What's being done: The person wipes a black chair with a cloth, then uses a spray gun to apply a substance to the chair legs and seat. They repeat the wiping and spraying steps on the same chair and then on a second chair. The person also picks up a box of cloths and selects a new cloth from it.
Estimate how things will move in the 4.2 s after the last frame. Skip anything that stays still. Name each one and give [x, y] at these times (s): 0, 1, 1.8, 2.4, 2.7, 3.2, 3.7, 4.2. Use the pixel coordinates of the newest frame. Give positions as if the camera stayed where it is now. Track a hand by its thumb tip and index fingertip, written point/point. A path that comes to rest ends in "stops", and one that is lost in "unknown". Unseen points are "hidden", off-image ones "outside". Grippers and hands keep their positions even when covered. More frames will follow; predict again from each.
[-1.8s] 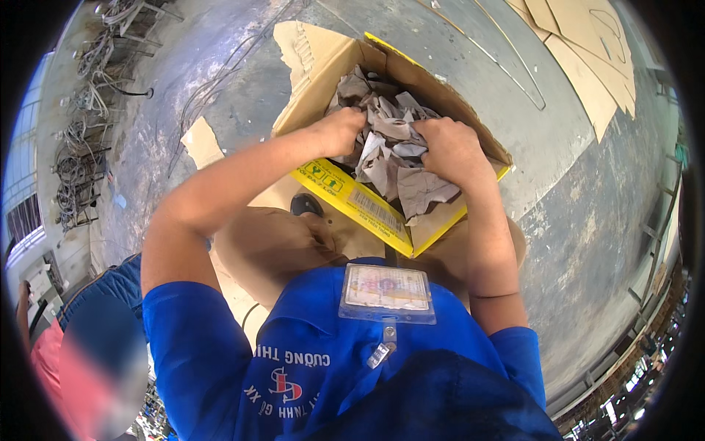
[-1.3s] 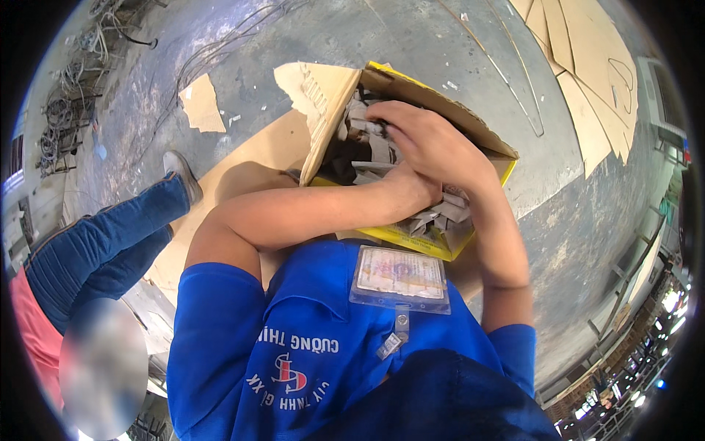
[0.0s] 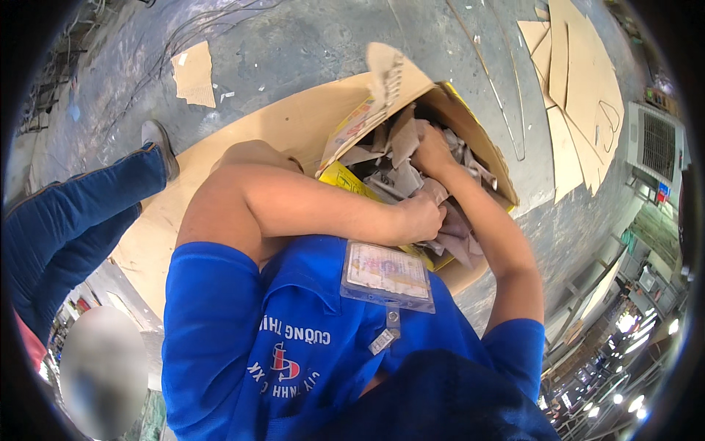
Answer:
yellow cardboard box: [419, 173] [462, 137] [449, 112] stops
bunch of grey-brown cloth scraps: [424, 187] [468, 148] [492, 132] [505, 118] [506, 116] [505, 116] [498, 114] [491, 113]
left hand: [417, 224]/[417, 216] [433, 66]/[414, 67] [418, 59]/[416, 36] [413, 146]/[420, 131] [458, 111]/[476, 88] [430, 82]/[452, 62] [400, 20]/[397, 10] [461, 104]/[478, 93]
right hand: [405, 150]/[401, 140] [448, 140]/[466, 107] [509, 140]/[516, 122] [537, 121]/[538, 112] [538, 123]/[535, 113] [539, 122]/[538, 111] [537, 117]/[535, 107] [527, 110]/[521, 100]

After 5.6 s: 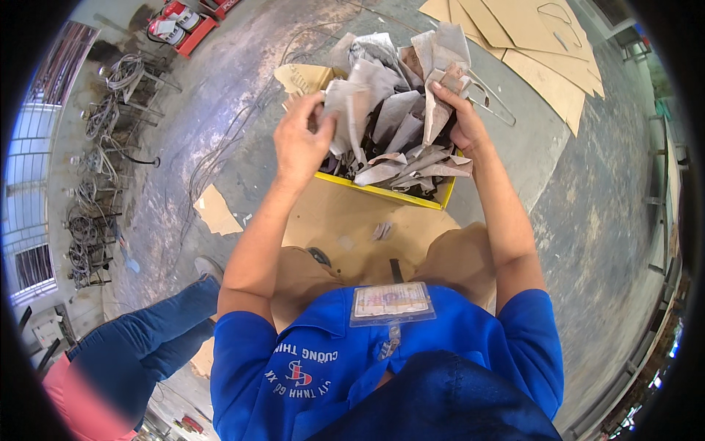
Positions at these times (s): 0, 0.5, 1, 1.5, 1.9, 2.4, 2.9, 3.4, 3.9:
bunch of grey-brown cloth scraps: [410, 110] [408, 110] [403, 109] [406, 110] [409, 108] [382, 129] [379, 145] stops
creased light grey cloth sheet: [376, 86] [377, 89] [377, 105] [370, 103] [303, 85] [307, 106] [332, 125] [352, 135] [351, 132]
pale grey-pink cloth piece: [347, 114] [343, 119] [320, 112] [308, 127] [308, 127] [308, 127] hidden hidden hidden
left hand: [332, 118]/[323, 99] [305, 133]/[318, 128] [287, 104]/[276, 82] [371, 125]/[356, 100] [289, 97]/[294, 87] [314, 109]/[305, 81] [353, 132]/[349, 99] [350, 138]/[345, 95] [323, 115]/[322, 95]
right hand: [434, 84]/[426, 83] [434, 86]/[427, 83] [434, 86]/[429, 84] [425, 96]/[422, 88] [427, 95]/[423, 90] [398, 129]/[393, 106] [423, 138]/[420, 70] [378, 116]/[376, 104] [371, 122]/[367, 100]

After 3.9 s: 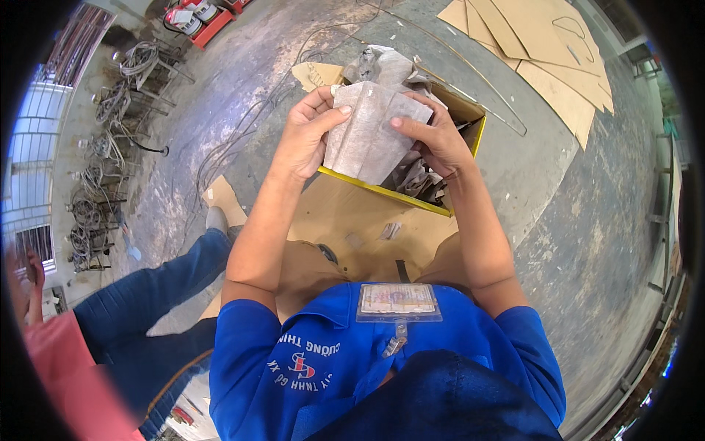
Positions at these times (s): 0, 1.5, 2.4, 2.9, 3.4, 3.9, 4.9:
creased light grey cloth sheet: [372, 130] [489, 122] [460, 182] hidden outside outside outside
left hand: [346, 112]/[346, 92] [387, 211]/[377, 154] [452, 127]/[421, 124] unknown
right hand: [393, 122]/[389, 101] [471, 134]/[480, 134] [524, 239]/[528, 234] unknown

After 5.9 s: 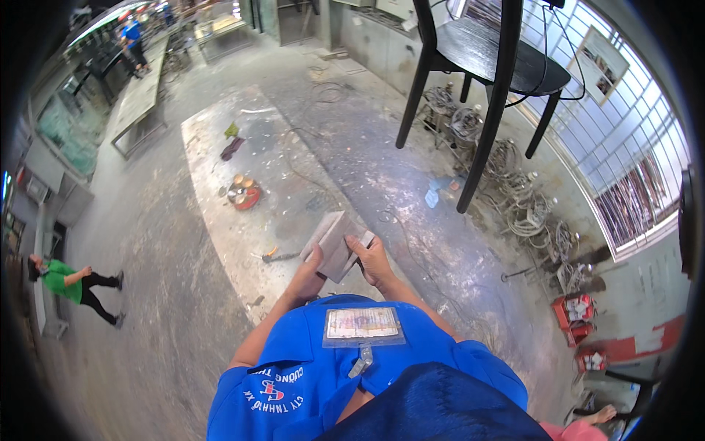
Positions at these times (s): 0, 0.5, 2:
creased light grey cloth sheet: [336, 247] [350, 187] [440, 42]
black wooden chair: [493, 61] [475, 67] [489, 86]
left hand: [318, 247]/[336, 237] [332, 180]/[340, 181] [438, 39]/[447, 40]
right hand: [349, 237]/[345, 232] [499, 1]/outside [438, 118]/[459, 116]

